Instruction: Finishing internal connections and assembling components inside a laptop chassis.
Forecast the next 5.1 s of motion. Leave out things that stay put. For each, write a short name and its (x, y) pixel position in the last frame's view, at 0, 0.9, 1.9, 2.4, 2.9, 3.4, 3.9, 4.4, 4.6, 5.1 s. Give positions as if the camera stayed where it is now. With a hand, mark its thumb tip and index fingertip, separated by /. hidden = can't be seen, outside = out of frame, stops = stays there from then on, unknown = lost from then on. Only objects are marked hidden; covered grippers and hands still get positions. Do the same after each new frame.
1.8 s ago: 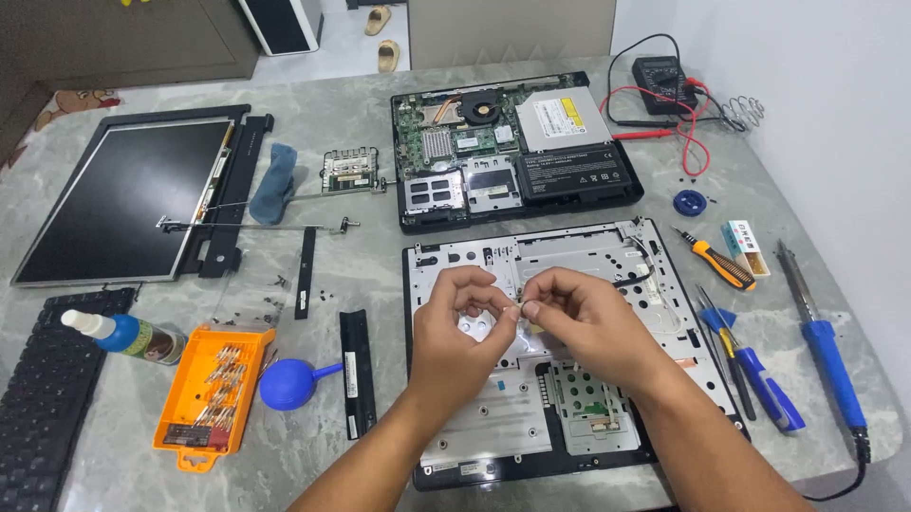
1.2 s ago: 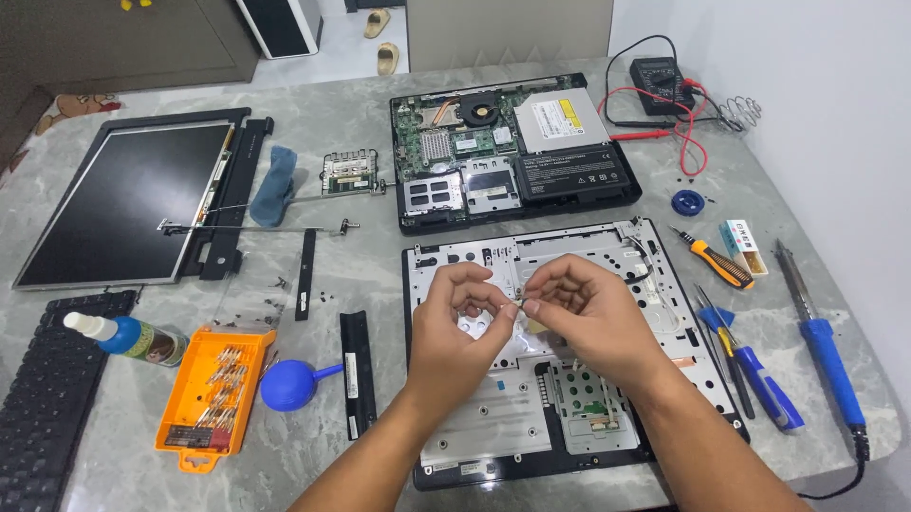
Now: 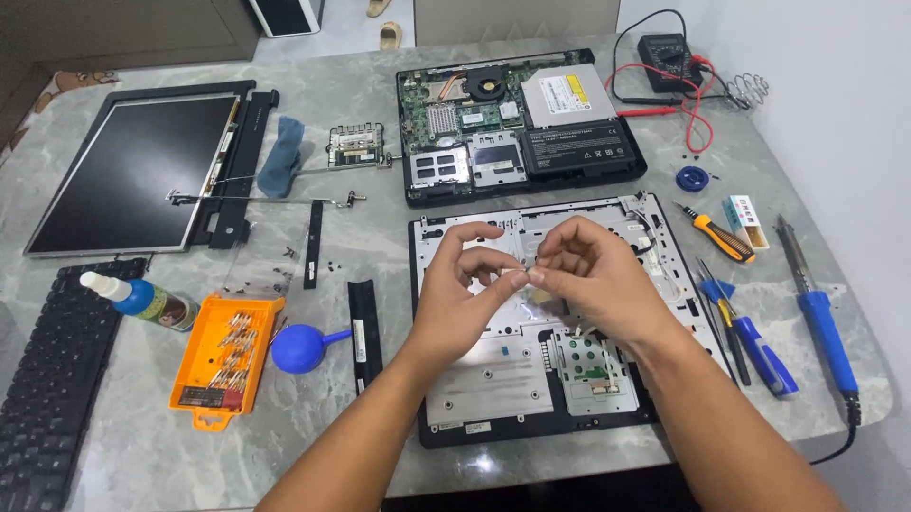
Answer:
short white ribbon cable: (525, 273) (508, 267) (565, 341) (647, 343) (612, 373) (604, 375) (605, 376) (606, 381) (606, 379) (606, 370)
left hand: (525, 277)/(500, 236) (500, 268)/(490, 230) (559, 349)/(579, 284) (564, 368)/(583, 339) (572, 407)/(579, 311) (574, 419)/(593, 310) (569, 418)/(605, 317) (565, 414)/(609, 325) stops
right hand: (529, 280)/(541, 256) (541, 303)/(531, 294) (576, 350)/(567, 332) (654, 356)/(644, 327) (626, 373)/(614, 369) (608, 371)/(602, 366) (615, 374)/(607, 374) (618, 381)/(607, 378) (622, 379)/(612, 376) (617, 379)/(609, 369)

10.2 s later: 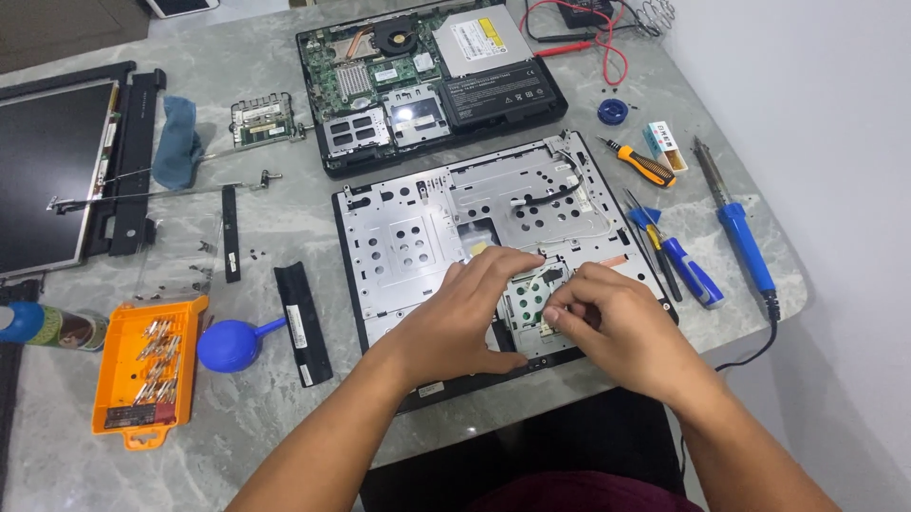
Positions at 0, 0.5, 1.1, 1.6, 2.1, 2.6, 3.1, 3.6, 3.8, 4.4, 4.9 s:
perforated metal touchpad bracket: (538, 309) (539, 309) (549, 302) (514, 237) (506, 229) (505, 231) (500, 233) (499, 238) (501, 240) (506, 244) (510, 252)
short white ribbon cable: (545, 321) (548, 322) (557, 315) (511, 250) (499, 250) (504, 250) (494, 252) hidden hidden hidden hidden
left hand: (513, 362)/(541, 263) (515, 362)/(540, 263) (532, 364)/(527, 242) (505, 269)/(509, 250) (492, 266)/(488, 259) (501, 258)/(496, 253) (489, 254)/(499, 244) (492, 257)/(497, 245) (494, 258)/(499, 248) (500, 263)/(499, 252) (507, 268)/(503, 258)
right hand: (556, 316)/(550, 315) (561, 313)/(556, 297) (588, 280)/(575, 248) (568, 238)/(579, 194) (511, 250)/(518, 242) (523, 241)/(513, 249) (511, 245)/(510, 251) (514, 251)/(505, 251) (514, 251)/(509, 254) (513, 252)/(552, 235) (518, 252)/(584, 201)

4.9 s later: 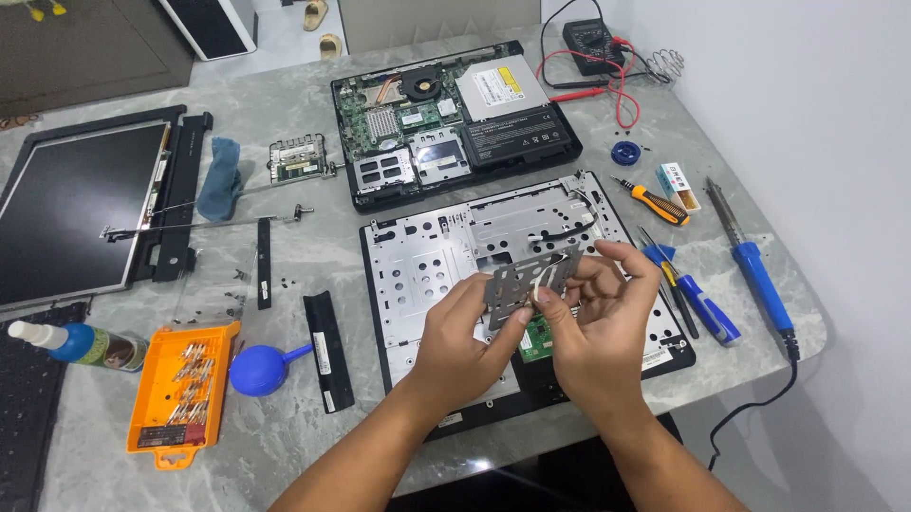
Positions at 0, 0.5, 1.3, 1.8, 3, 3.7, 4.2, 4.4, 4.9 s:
perforated metal touchpad bracket: (531, 287) (545, 297) (565, 341) (554, 345) stops
short white ribbon cable: hidden (542, 313) (571, 351) (558, 362) hidden hidden hidden hidden hidden
left hand: (528, 303)/(524, 294) (542, 330)/(533, 309) (533, 331)/(531, 314) (527, 330)/(525, 320) (527, 330)/(522, 319) (525, 331)/(519, 320) (526, 328)/(525, 314) stops
right hand: (538, 287)/(601, 241) (553, 310)/(604, 240) (567, 365)/(571, 341) (556, 398)/(561, 358) (561, 393)/(557, 358) (561, 388)/(556, 356) stops

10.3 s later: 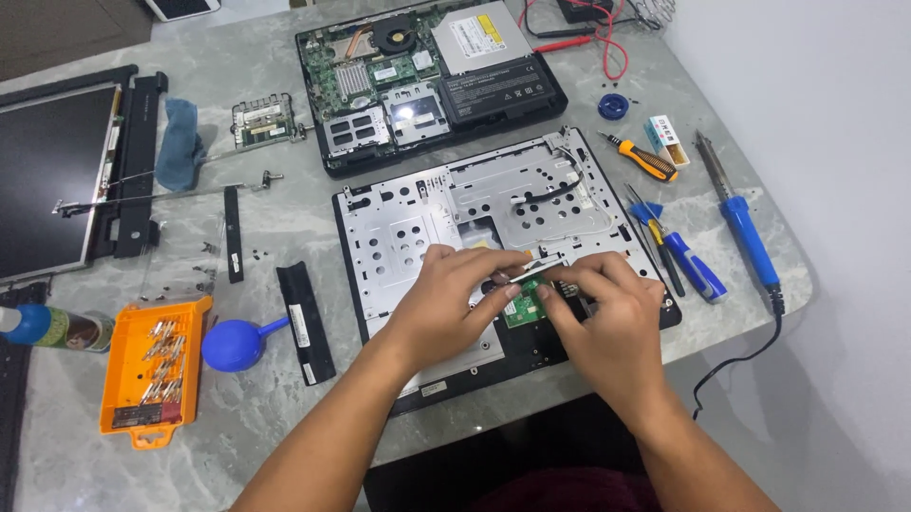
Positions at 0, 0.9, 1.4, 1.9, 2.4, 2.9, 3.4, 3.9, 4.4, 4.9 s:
perforated metal touchpad bracket: (534, 270) (522, 255) (521, 246) (517, 244) (529, 261) (547, 279) (550, 285) (545, 285) (545, 287) (533, 289)
short white ribbon cable: hidden hidden hidden hidden hidden (529, 294) (525, 292) (520, 291) (519, 296) (508, 293)
left hand: (520, 288)/(532, 261) (512, 277)/(523, 257) (498, 260)/(507, 252) (495, 254)/(502, 256) (502, 267)/(501, 267) (503, 293)/(505, 324) (472, 279)/(503, 297) (486, 268)/(496, 284) (506, 277)/(499, 288) (485, 288)/(490, 294)
right hand: (541, 288)/(543, 277) (533, 256)/(535, 260) (525, 260)/(522, 262) (525, 254)/(522, 255) (526, 263)/(530, 268) (551, 279)/(553, 279) (549, 290)/(566, 292) (547, 290)/(556, 299) (548, 300)/(555, 298) (527, 299)/(530, 294)

